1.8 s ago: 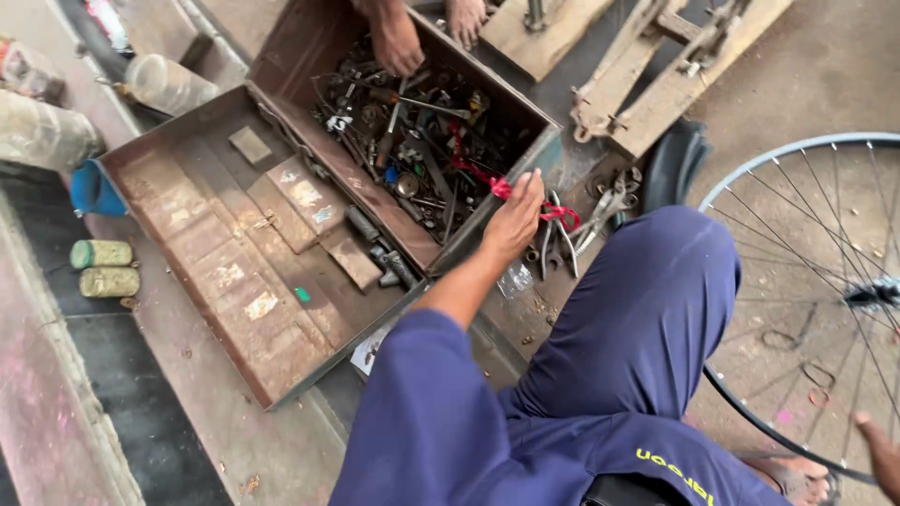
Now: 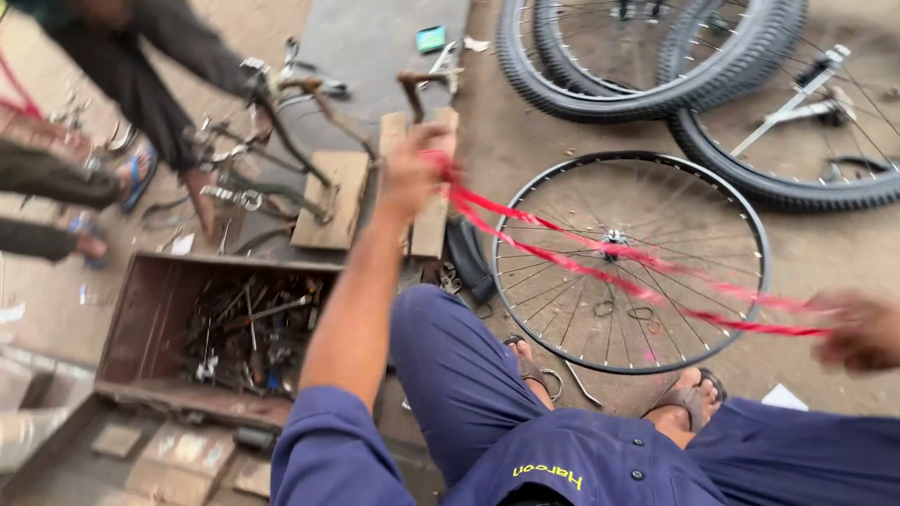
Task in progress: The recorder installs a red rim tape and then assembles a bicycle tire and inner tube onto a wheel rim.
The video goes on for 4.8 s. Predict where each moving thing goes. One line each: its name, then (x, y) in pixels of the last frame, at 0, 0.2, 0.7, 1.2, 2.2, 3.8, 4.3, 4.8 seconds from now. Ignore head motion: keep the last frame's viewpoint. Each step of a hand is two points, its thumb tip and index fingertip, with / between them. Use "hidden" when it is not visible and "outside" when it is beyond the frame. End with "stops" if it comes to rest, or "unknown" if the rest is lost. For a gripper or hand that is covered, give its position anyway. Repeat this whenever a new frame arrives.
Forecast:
red rim tape: (626, 267) (542, 273) (621, 265) (650, 292) (648, 285) (822, 311) (895, 300) (755, 230)
black spoked wheel rim: (622, 256) (622, 256) (622, 256) (622, 256) (622, 256) (597, 264) (646, 251) (604, 274)
left hand: (445, 161)/(452, 136) (598, 196)/(601, 180) (592, 226)/(589, 220) (644, 279)/(653, 277) (636, 285)/(642, 294) (623, 240)/(599, 218) (645, 258)/(617, 236) (653, 319)/(606, 273)

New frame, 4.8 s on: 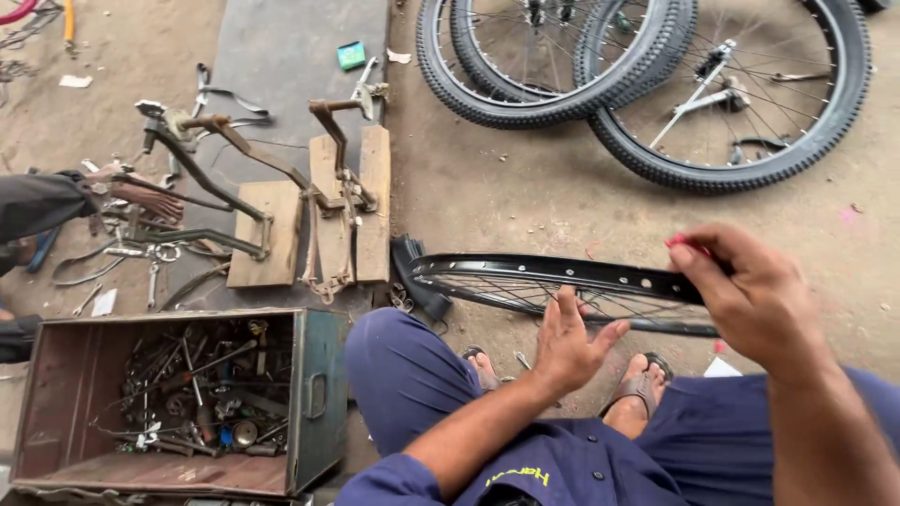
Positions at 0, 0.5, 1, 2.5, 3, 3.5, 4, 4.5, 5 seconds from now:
red rim tape: (699, 260) (717, 299) (887, 250) (777, 222) (633, 286) (612, 277) (602, 332) (603, 339) (607, 338)
black spoked wheel rim: (570, 295) (592, 305) (592, 305) (592, 305) (592, 305) (592, 305) (554, 326) (557, 329) (565, 328)
left hand: (624, 334)/(573, 293) (700, 202)/(704, 196) (696, 237)/(677, 205) (648, 110)/(672, 93) (638, 236)/(631, 242) (550, 246)/(535, 239) (526, 337)/(488, 329) (527, 338)/(485, 332) (524, 342)/(535, 319)
right hand: (686, 254)/(683, 245) (704, 238)/(685, 230) (829, 191)/(795, 164) (819, 211)/(782, 193) (681, 293)/(675, 286) (715, 295)/(726, 298) (707, 357)/(735, 378) (685, 357)/(730, 384) (685, 358)/(726, 382)

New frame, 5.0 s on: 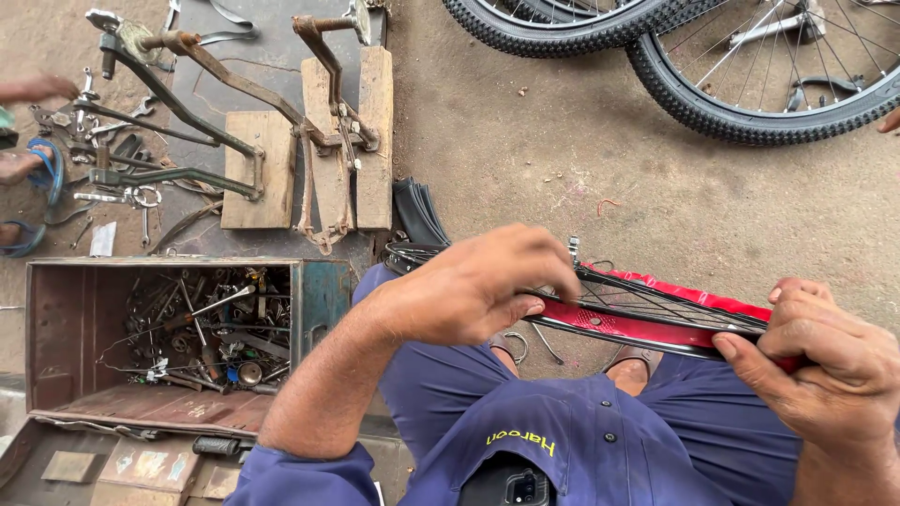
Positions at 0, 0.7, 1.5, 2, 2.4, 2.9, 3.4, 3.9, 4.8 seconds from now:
red rim tape: (633, 312) (636, 296) (624, 210) (736, 91) (681, 118) (701, 89) (697, 91) (648, 112) (595, 150)
black spoked wheel rim: (584, 298) (574, 286) (564, 239) (626, 195) (616, 212) (615, 204) (613, 203) (573, 180) (547, 182)
left hand: (536, 315)/(550, 290) (583, 304)/(575, 291) (399, 149)/(345, 139) (343, 89)/(344, 92) (356, 92)/(364, 104) (362, 98)/(376, 109) (365, 96)/(379, 106) (349, 91)/(361, 101) (324, 93)/(342, 84)
right hand: (718, 334)/(767, 366) (719, 321)/(756, 325) outside outside outside outside outside outside outside

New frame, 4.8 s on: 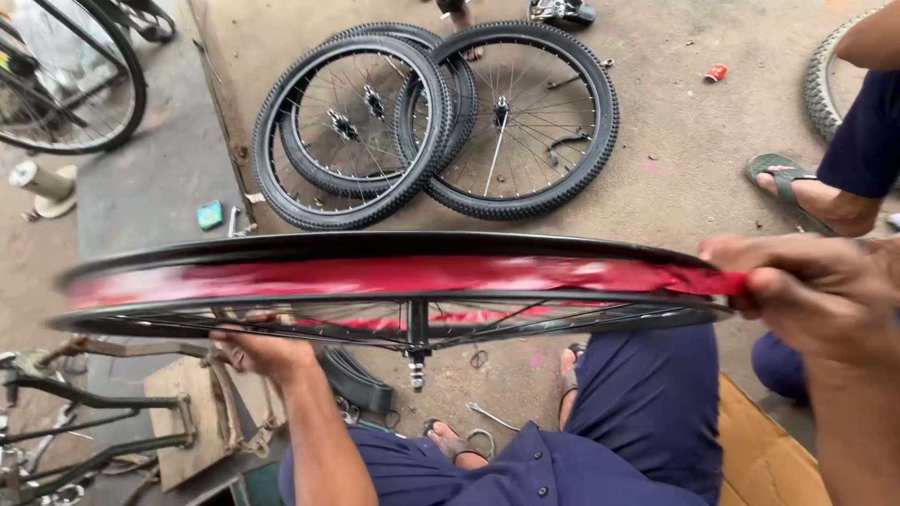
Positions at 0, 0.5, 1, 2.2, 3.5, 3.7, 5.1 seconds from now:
red rim tape: (408, 278) (424, 193) (561, 297) (415, 201) (337, 236) (397, 272) (394, 272)
black spoked wheel rim: (415, 306) (418, 262) (477, 225) (412, 258) (360, 272) (368, 280) (372, 284)
left hand: (217, 331)/(234, 315) (285, 310)/(296, 302) (357, 305)/(388, 300) (509, 338)/(537, 341) (441, 257)/(406, 264) (390, 233)/(366, 252) (427, 297)/(389, 264)
right hand: (756, 277)/(724, 285) (716, 263)/(696, 252) unknown

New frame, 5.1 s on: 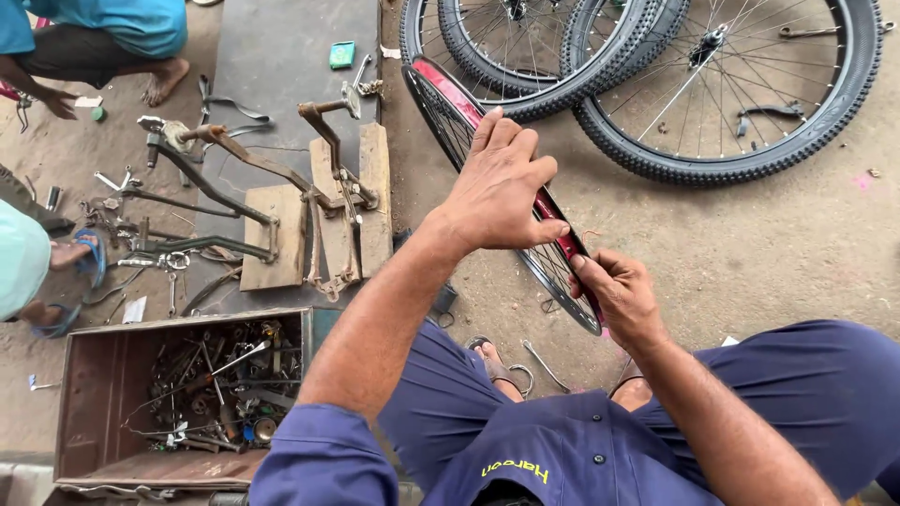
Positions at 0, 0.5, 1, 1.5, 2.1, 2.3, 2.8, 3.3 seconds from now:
red rim tape: (532, 194) (533, 197) (536, 198) (533, 197) (493, 202) (481, 202) (450, 214) (448, 200)
black spoked wheel rim: (503, 197) (503, 197) (504, 196) (502, 194) (489, 199) (486, 198) (478, 200) (493, 186)
left hand: (565, 235)/(536, 184) (551, 227)/(536, 188) (551, 233)/(536, 192) (555, 230)/(536, 191) (495, 142)/(428, 86) (475, 151)/(424, 112) (482, 145)/(467, 108) (500, 114)/(479, 92)
right hand: (580, 262)/(574, 279) (578, 256)/(574, 276) (578, 264)/(572, 285) (576, 256)/(575, 272) (633, 250)/(633, 241) unknown

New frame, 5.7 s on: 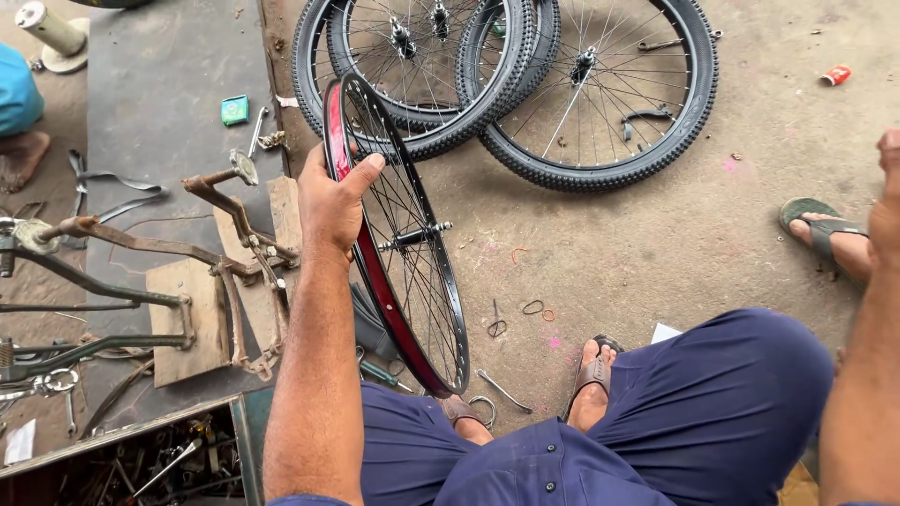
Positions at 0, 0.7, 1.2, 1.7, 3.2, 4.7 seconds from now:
red rim tape: (366, 253) (359, 253) (366, 255) (372, 251) (440, 248) (375, 272)
black spoked wheel rim: (399, 236) (397, 235) (395, 236) (386, 241) (446, 223) (374, 269)
loose black knobby tire: hidden (853, 47) (729, 128) hidden (554, 226) outside
left hand: (379, 160)/(353, 147) (367, 163)/(343, 151) (374, 157)/(349, 145) (366, 174)/(350, 150) (453, 154)/(445, 141) (365, 228)/(330, 183)

